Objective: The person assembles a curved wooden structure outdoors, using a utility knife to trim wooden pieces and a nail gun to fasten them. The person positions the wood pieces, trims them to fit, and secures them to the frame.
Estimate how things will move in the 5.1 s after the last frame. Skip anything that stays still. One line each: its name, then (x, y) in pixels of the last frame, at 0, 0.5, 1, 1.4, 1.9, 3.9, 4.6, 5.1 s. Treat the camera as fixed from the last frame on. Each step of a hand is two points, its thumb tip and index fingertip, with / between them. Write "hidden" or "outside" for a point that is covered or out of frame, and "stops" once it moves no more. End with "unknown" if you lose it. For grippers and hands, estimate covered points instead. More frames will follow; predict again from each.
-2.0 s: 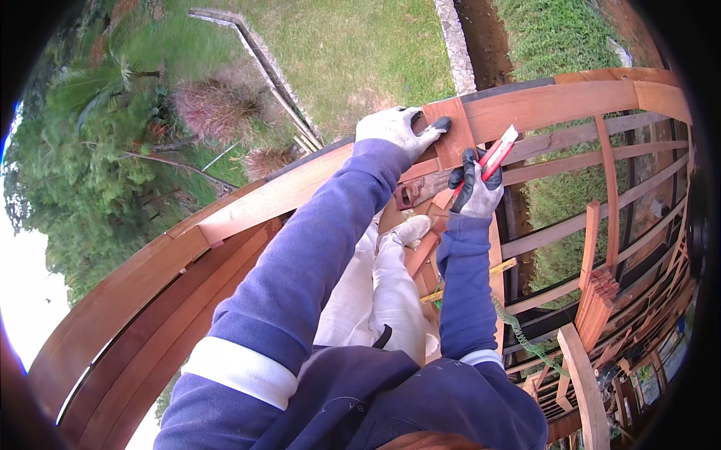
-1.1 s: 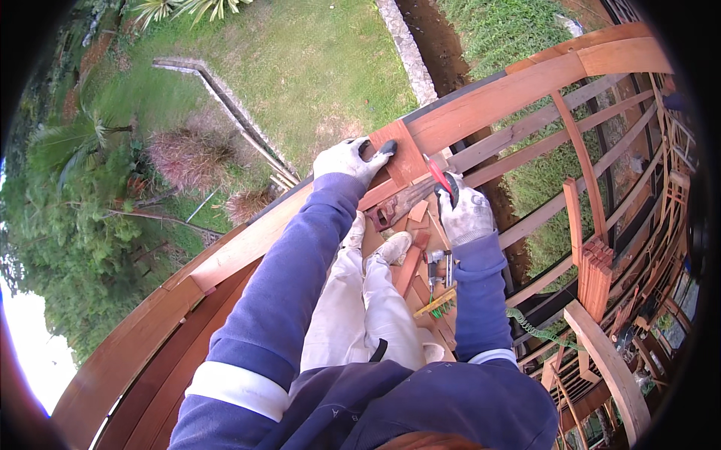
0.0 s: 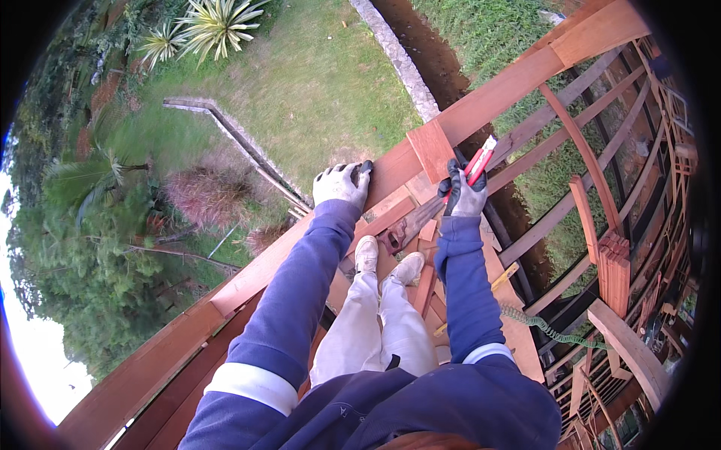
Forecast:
red utility knife: (480, 162) (462, 159) (462, 159) (462, 158) (456, 181) (480, 152) stops
small rectangular wooden block: (431, 150) (414, 155) (414, 154) (414, 154) (414, 155) (438, 138) stops
left hand: (363, 169)/(354, 166) (408, 153)/(384, 156) (410, 153)/(382, 153) (410, 153)/(381, 152) (410, 157)/(381, 155) (428, 140)/(402, 137) stops
right hand: (455, 169)/(463, 161) (439, 168)/(451, 157) (440, 170)/(450, 160) (437, 171)/(449, 160) (459, 192)/(464, 182) (453, 161)/(468, 148) (455, 160)/(471, 143) (453, 151)/(469, 143)

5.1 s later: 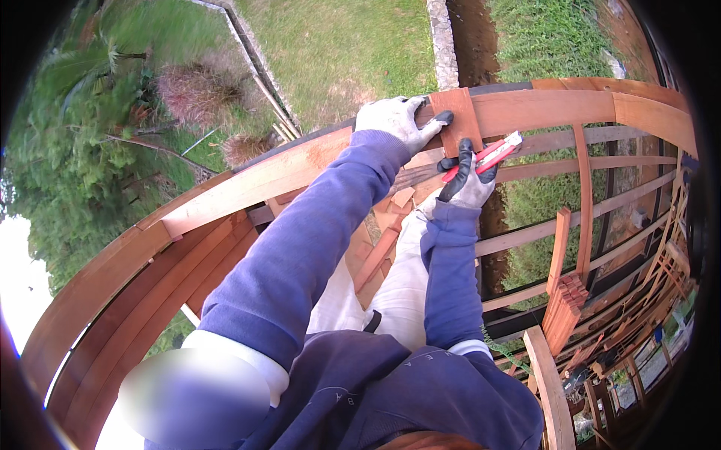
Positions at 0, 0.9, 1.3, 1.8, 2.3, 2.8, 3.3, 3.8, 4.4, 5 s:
red utility knife: (497, 154) (487, 162) (488, 192) (535, 153) (522, 145) (520, 151) (510, 160) (509, 157) (550, 162) (546, 138)
small rectangular wooden block: (456, 120) (451, 122) (445, 125) (494, 123) (484, 116) (486, 116) (481, 117) (479, 115) (517, 125) (512, 107)
left hand: (445, 122)/(414, 105) (439, 127)/(412, 102) (442, 124)/(408, 105) (439, 97)/(433, 84) (484, 117)/(447, 94) (486, 118)/(450, 95) (480, 119)/(446, 94) (477, 119)/(445, 95) (469, 108)/(448, 95) (502, 112)/(475, 90)
right hand: (463, 144)/(484, 141) (489, 179)/(497, 167) (482, 198)/(493, 193) (508, 151)/(514, 142) (497, 144)/(505, 136) (512, 163)/(520, 152) (513, 180)/(518, 170) (511, 179)/(518, 170) (527, 149)/(527, 146) (523, 137)/(533, 129)

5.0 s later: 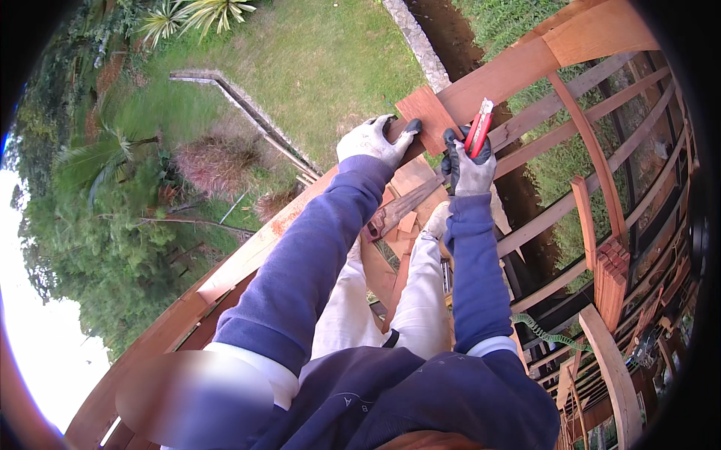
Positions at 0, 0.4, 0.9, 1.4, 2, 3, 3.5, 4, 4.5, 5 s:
red utility knife: (480, 129) (477, 133) (491, 138) (472, 145) (472, 132) (508, 116) (506, 114) (505, 113) (502, 129) (499, 132)
small rectangular wooden block: (428, 118) (429, 118) (429, 119) (424, 122) (424, 123) (459, 102) (457, 101) (456, 101) (455, 102) (452, 104)
left hand: (412, 132)/(387, 120) (418, 129)/(389, 121) (416, 130)/(390, 119) (412, 132)/(385, 121) (408, 129)/(384, 123) (455, 101)/(422, 101) (459, 105)/(423, 99) (458, 103)/(421, 99) (455, 102)/(418, 100) (448, 111)/(414, 100)
right hand: (453, 142)/(463, 127) (449, 144)/(466, 127) (467, 148)/(491, 131) (480, 164)/(485, 149) (450, 144)/(464, 136) (480, 129)/(491, 116) (480, 126)/(492, 114) (477, 122)/(489, 116) (510, 149)/(512, 129) (513, 153)/(516, 140)

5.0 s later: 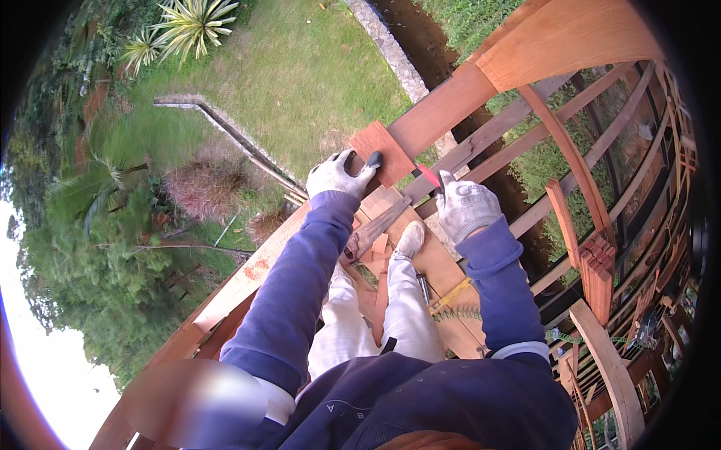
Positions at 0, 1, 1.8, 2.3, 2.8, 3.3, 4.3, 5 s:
red utility knife: (429, 175) (439, 194) (422, 162) (465, 140) (465, 133) (464, 133) (454, 129) (485, 115)
small rectangular wooden block: (382, 154) (377, 154) (379, 152) (412, 130) (413, 127) (413, 128) (407, 130) (438, 109)
left hand: (376, 164)/(348, 153) (373, 160)/(344, 154) (373, 158)/(345, 154) (369, 148)/(362, 135) (404, 138)/(378, 130) (407, 137)/(378, 130) (394, 139)/(370, 130) (425, 121)/(397, 113)
right hand: (443, 196)/(449, 179) (445, 221)/(453, 192) (402, 179)/(412, 167) (429, 147)/(435, 144) (434, 151)/(446, 136) (436, 156)/(448, 138) (434, 149)/(438, 142) (462, 131)/(464, 124)

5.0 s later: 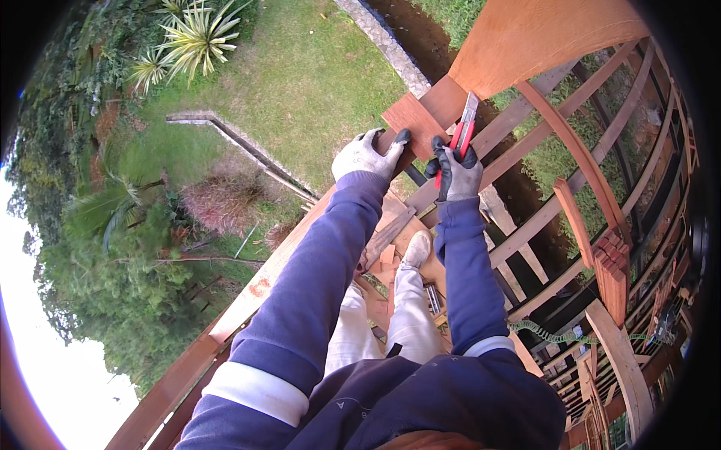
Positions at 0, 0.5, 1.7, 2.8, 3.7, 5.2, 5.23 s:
red utility knife: (465, 127) (463, 128) (488, 168) (488, 122) (487, 120) (493, 123) (502, 129)
small rectangular wooden block: (416, 126) (412, 128) (409, 129) (437, 106) (436, 104) (443, 107) (450, 111)
left hand: (401, 141)/(376, 134) (404, 140)/(375, 134) (399, 140)/(369, 136) (388, 137)/(367, 136) stops
right hand: (442, 146)/(445, 139) (437, 151)/(442, 142) (466, 177)/(475, 164) (460, 132)/(460, 126) (459, 132)/(462, 124) (467, 135)/(469, 129) (473, 140)/(475, 134)

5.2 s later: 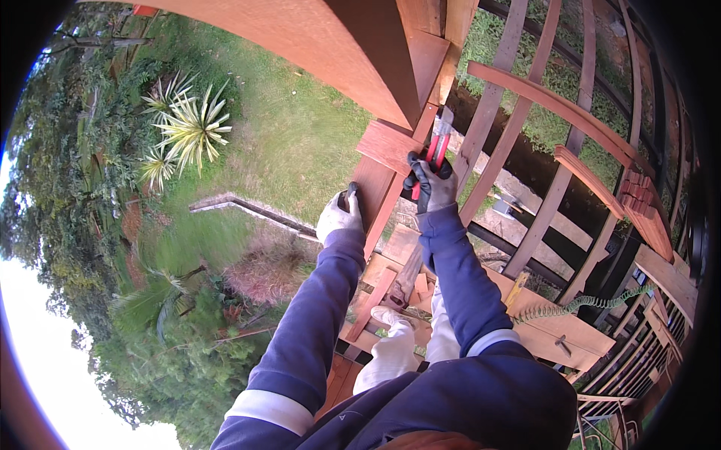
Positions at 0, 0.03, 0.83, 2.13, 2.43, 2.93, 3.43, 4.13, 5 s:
red utility knife: (440, 139) (451, 141) (401, 340) (314, 313) (325, 315) (313, 316) (313, 308) (287, 338) (364, 340)
small rectangular wooden block: (390, 147) (396, 147) (379, 358) (279, 366) (279, 362) (282, 358) (279, 364) (275, 367) (350, 342)
left hand: (353, 190)/(344, 196) (353, 190)/(344, 196) (352, 362)/(353, 345) (278, 370)/(274, 369) (278, 369)/(274, 367) (279, 365)/(272, 363) (278, 370)/(273, 367) (275, 372)/(270, 370) (279, 376)/(276, 372)
right hand: (420, 162)/(421, 155) (427, 164)/(428, 157) (398, 359)/(401, 352) (320, 322)/(308, 303) (328, 321)/(315, 304) (316, 327)/(317, 311) (317, 319)/(307, 297) (291, 347)/(287, 335) (355, 343)/(355, 335)

